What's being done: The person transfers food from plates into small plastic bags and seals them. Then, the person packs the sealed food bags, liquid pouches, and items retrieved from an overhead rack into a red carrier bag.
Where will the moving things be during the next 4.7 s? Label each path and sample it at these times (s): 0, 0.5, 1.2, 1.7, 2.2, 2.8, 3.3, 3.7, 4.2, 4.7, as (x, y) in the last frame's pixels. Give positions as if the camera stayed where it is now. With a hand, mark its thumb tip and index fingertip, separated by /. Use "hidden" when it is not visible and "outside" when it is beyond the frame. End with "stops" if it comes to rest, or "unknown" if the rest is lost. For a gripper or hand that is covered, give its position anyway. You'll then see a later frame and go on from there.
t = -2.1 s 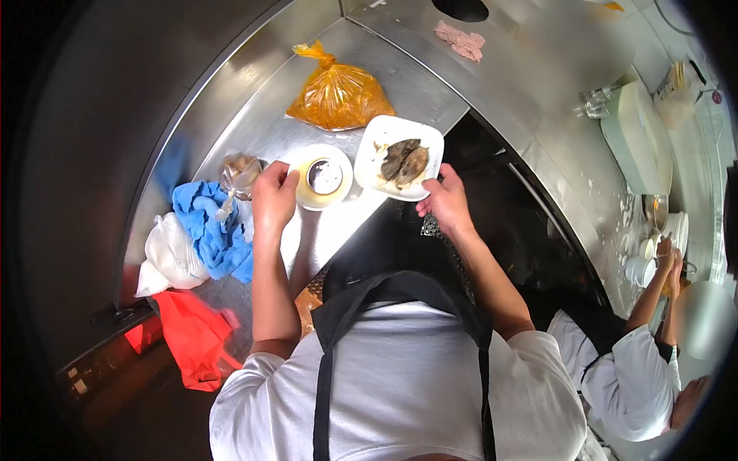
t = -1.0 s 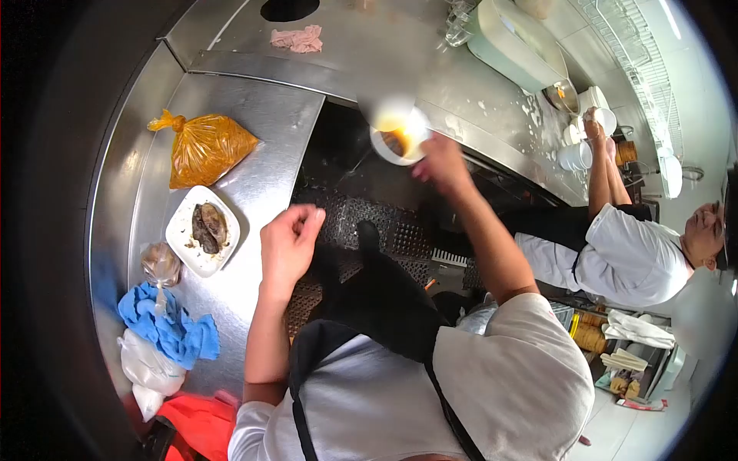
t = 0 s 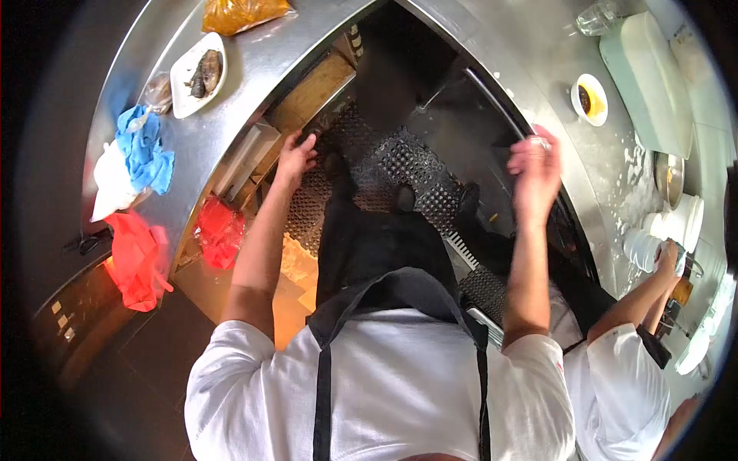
clear plastic bag: hidden hidden hidden hidden (341, 108) (209, 141) (171, 155) (158, 201) (137, 191) (140, 186)
left hand: (311, 133)/(303, 132) (267, 69)/(273, 67) (298, 77)/(297, 78) (282, 74)/(269, 68) (320, 139)/(317, 120) (177, 191)/(166, 171) (145, 204)/(153, 185) (138, 237)/(139, 232) (115, 207)/(119, 205) (114, 192)/(120, 189)
right hand: (531, 137)/(532, 128) (412, 179)/(415, 174) (411, 169)/(414, 165) (412, 179)/(417, 171) (387, 146)/(393, 125) (271, 120)/(280, 95) (218, 120)/(222, 95) (192, 153)/(192, 130) (162, 171)/(167, 165) (169, 125)/(164, 108)

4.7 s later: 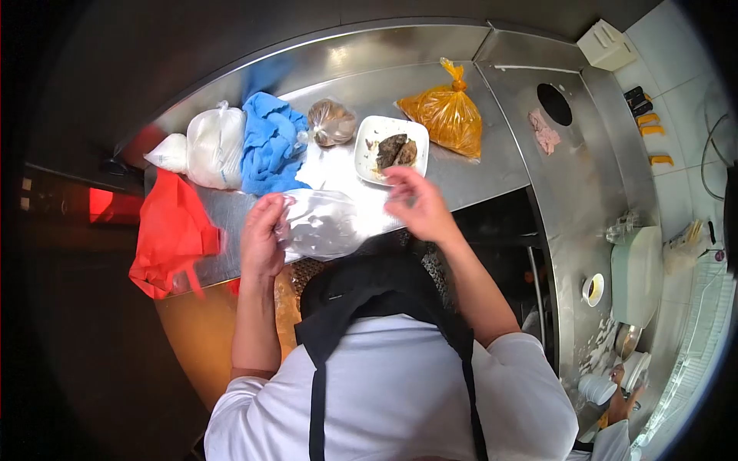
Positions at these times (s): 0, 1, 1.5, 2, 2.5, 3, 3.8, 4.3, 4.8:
white square plate: (391, 150) (395, 191) (387, 193) (381, 194) (426, 153) (426, 144) (443, 157) (488, 177) (587, 235)
clear plastic bag: (323, 222) (349, 162) (358, 159) (359, 163) (390, 138) (388, 125) (429, 138) (436, 145) (439, 158)
dark cooked food pieces: (395, 152) (394, 192) (385, 190) (383, 191) (418, 153) (406, 135) hidden hidden (443, 163)
left hand: (275, 197)/(286, 201) (368, 183)/(372, 174) (356, 187)/(356, 184) (354, 192)/(353, 199) (382, 160)/(392, 159) (381, 145)/(393, 144) (398, 144)/(406, 147) (411, 111)/(410, 116) (414, 118)/(417, 123)
right hand: (392, 197)/(392, 177) (420, 207)/(416, 199) (404, 167)/(407, 141) (395, 160)/(394, 160) (435, 133)/(440, 135) (437, 115)/(440, 118) (482, 134)/(476, 137) (541, 178)/(527, 169) (584, 255)/(585, 256)

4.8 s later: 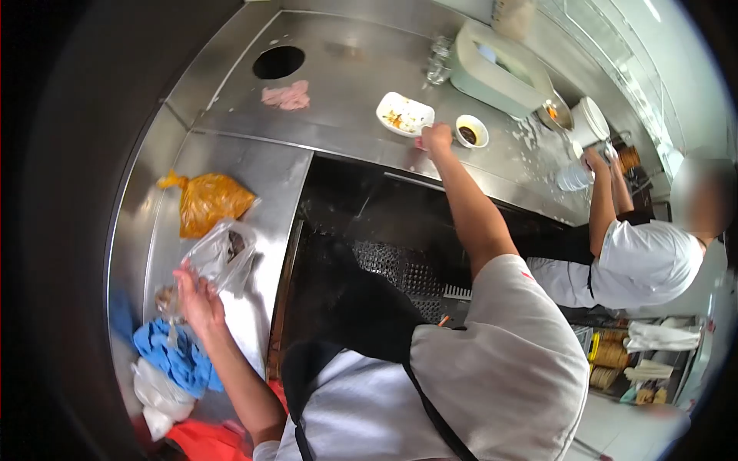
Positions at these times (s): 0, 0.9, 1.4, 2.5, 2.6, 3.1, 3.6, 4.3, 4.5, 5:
small white sauce bowl: (472, 131) (433, 120) (228, 179) (473, 137) (479, 134) (485, 136) stops
clear plastic bag: (221, 255) (238, 234) (234, 223) (214, 245) (216, 242) (193, 261) (151, 253) (188, 217) (170, 219) (183, 211)
left hand: (175, 267)/(186, 257) (190, 231)/(197, 222) (182, 217)/(190, 209) (166, 240)/(173, 228) (166, 241)/(171, 230) (140, 252)/(131, 238) (133, 241)/(141, 241) (160, 215)/(152, 199) (133, 210)/(124, 195) (159, 163)/(156, 175)
right hand: (423, 129)/(426, 126) (452, 127)/(450, 129) (258, 170)/(255, 157) (478, 142)/(475, 144) (483, 144)/(484, 150) (189, 257)/(173, 228) (99, 227)/(109, 202) (206, 204)/(206, 182) (175, 136)/(180, 108) (165, 194)/(170, 188)

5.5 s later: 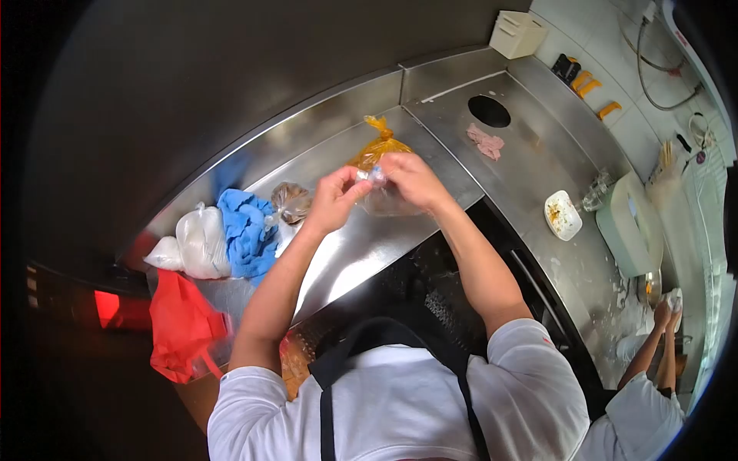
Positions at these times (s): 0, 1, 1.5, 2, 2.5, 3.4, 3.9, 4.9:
clear plastic bag: (384, 194) (356, 238) (354, 244) (363, 213) (353, 192) stops
red carrier bag: (184, 326) (184, 326) (184, 326) (184, 326) (184, 326) (183, 344) (184, 350) (159, 334)
large bag of white food: (203, 241) (203, 241) (203, 241) (203, 241) (203, 241) (198, 256) (224, 267) (219, 336)
left hand: (369, 186)/(371, 182) (351, 215)/(346, 213) (352, 223)/(349, 220) (350, 215)/(346, 204) (235, 308)/(208, 296) (148, 339)/(151, 334) (195, 342)/(176, 332) (168, 345)/(183, 346)
right hand: (379, 165)/(373, 172) (361, 215)/(359, 208) (358, 217)/(357, 219) (336, 202)/(335, 205) (381, 185)/(384, 170) (197, 253)/(201, 215) (224, 250)/(226, 232) (194, 298)/(189, 302)

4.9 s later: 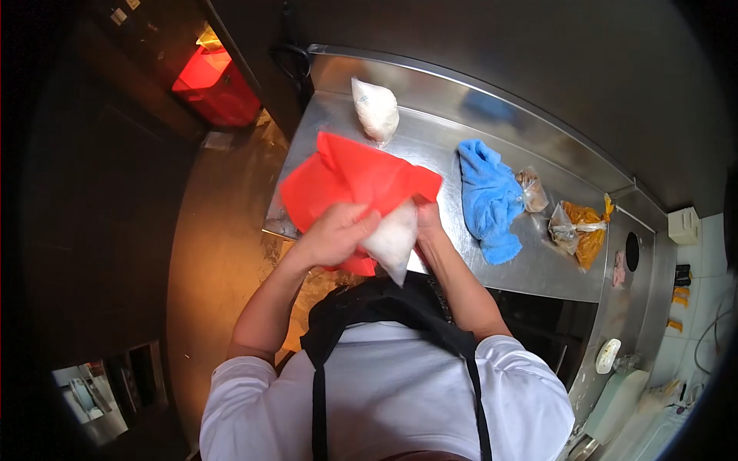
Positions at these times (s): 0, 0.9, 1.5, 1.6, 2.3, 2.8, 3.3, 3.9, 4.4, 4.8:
clear plastic bag: (563, 228) (563, 228) (561, 224) (560, 224) (405, 183) hidden hidden hidden hidden hidden
red carrier bag: (352, 187) (411, 188) (432, 197) (426, 189) (430, 198) (429, 192) (417, 191) (418, 201) (411, 206) (390, 192)
large bag of white food: (392, 236) (429, 225) (465, 214) (469, 206) (479, 215) (486, 221) (474, 215) (459, 213) (447, 226) (430, 203)
tied bag of orange soup: (588, 234) (588, 234) (588, 234) (588, 234) (588, 234) (583, 230) (581, 231) (599, 227) (372, 150) (382, 202)
left hand: (378, 218)/(386, 231) (372, 230)/(375, 218) (393, 188)/(413, 172) (391, 171)/(422, 148) (438, 108)/(468, 141) (440, 71)/(480, 126) (420, 76)/(456, 120) (337, 93)/(429, 149) (286, 114)/(403, 143) (271, 104)/(363, 134)
right hand: (408, 183)/(391, 178) (510, 260)/(521, 236) (571, 225)/(580, 228) (572, 223)/(579, 223) (425, 209)/(420, 200) (592, 221)/(600, 222) (593, 222)/(601, 223) (640, 215)/(635, 209) (361, 176)/(358, 177) (532, 187)/(533, 167)

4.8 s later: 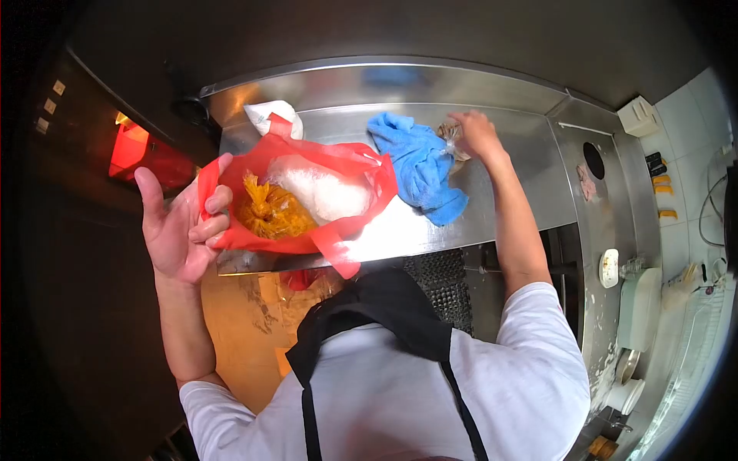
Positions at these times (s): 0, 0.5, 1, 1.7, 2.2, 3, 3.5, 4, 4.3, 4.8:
red carrier bag: (302, 196) (299, 193) (291, 212) (519, 418) (530, 428) (515, 395) (524, 402) (514, 453) outside outside
tied bag of orange soup: (272, 210) (270, 209) (248, 233) hidden hidden hidden hidden hidden hidden hidden
small tied bag of brown food: (454, 139) (456, 122) (270, 222) (483, 393) hidden hidden hidden hidden hidden hidden
left hand: (144, 168)/(232, 156) (153, 165)/(238, 153) (138, 200)/(227, 181) (453, 364)/(500, 400) (552, 394)/(544, 414) (540, 380)/(528, 385) (541, 393)/(533, 393) (529, 448)/(522, 449) outside outside
right hand: (450, 136)/(444, 116) (475, 122)/(470, 113) (366, 178)/(370, 159) (569, 435)/(562, 405) (526, 440)/(535, 432) (472, 460)/outside (471, 459)/outside outside outside unknown

